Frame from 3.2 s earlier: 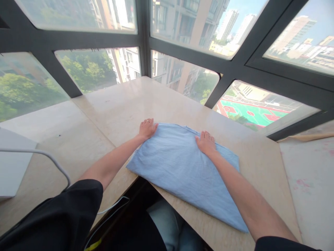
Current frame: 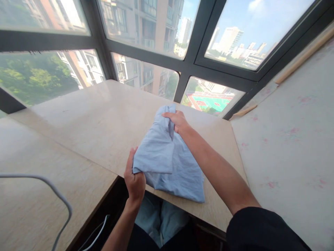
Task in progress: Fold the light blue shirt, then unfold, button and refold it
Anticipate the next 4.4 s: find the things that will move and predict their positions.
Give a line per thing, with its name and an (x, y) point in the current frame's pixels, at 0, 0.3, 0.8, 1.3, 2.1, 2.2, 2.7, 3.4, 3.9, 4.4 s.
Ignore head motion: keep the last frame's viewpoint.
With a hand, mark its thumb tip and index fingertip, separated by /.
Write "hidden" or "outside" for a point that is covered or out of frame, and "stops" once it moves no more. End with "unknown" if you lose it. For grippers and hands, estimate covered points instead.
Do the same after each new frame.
light blue shirt: (170, 155) (175, 154) (179, 158) (179, 157) (179, 161) (178, 161) (176, 159) (177, 161) (177, 166) (177, 164)
left hand: (138, 163)/(132, 148) (160, 175)/(169, 160) (181, 191)/(193, 186) (181, 193)/(193, 187) (184, 204)/(188, 198) (184, 202)/(188, 198) (195, 206)/(201, 186) (206, 218)/(208, 193) (154, 193)/(153, 174) (152, 188)/(151, 185)
right hand: (162, 115)/(165, 112) (166, 119)/(169, 117) (193, 143)/(194, 142) (191, 143)/(193, 141) (193, 140)/(194, 135) (193, 142)/(194, 140) (194, 142)/(197, 139) (185, 136)/(186, 128) (167, 124)/(172, 125) (168, 123)/(174, 126)

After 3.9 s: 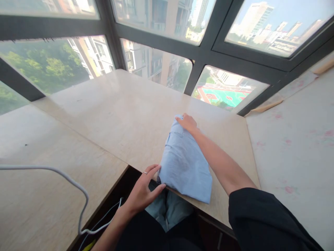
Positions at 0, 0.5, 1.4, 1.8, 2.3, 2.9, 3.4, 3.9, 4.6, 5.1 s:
left hand: (162, 184)/(162, 166) (160, 179)/(159, 176) (154, 183)/(156, 187) (161, 183)/(155, 168) (154, 181)/(166, 169) (179, 148)/(179, 137) (188, 135)/(185, 125) (187, 137)/(185, 127) stops
right hand: (176, 117)/(181, 118) (178, 116)/(184, 119) (177, 119)/(184, 121) (180, 116)/(183, 120) (183, 118)/(184, 123) (175, 128)/(177, 121) (196, 127)/(194, 129) (191, 129)/(192, 135) (189, 129)/(194, 134) (194, 127)/(196, 131)

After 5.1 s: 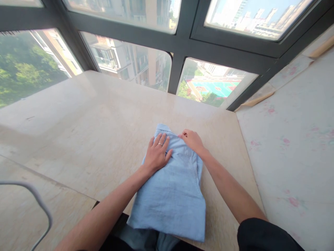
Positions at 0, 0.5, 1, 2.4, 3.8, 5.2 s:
light blue shirt: (171, 185) (171, 181) (171, 179) (171, 177) (174, 181) (171, 179)
left hand: (172, 150)/(170, 138) (175, 153)/(170, 137) (180, 158)/(170, 139) (163, 122)/(166, 126) (148, 212)/(153, 192) (129, 213)/(148, 193)
right hand: (180, 135)/(183, 139) (188, 147)/(190, 145) (191, 150)/(193, 146) (208, 173)/(206, 162) (160, 139)/(169, 128) (203, 235)/(185, 222)

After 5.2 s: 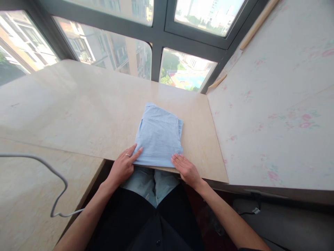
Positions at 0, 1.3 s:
light blue shirt: (158, 137) (171, 140)
left hand: (130, 162)/(142, 149) (161, 130)/(154, 130)
right hand: (181, 166)/(169, 159) (170, 138)/(171, 128)

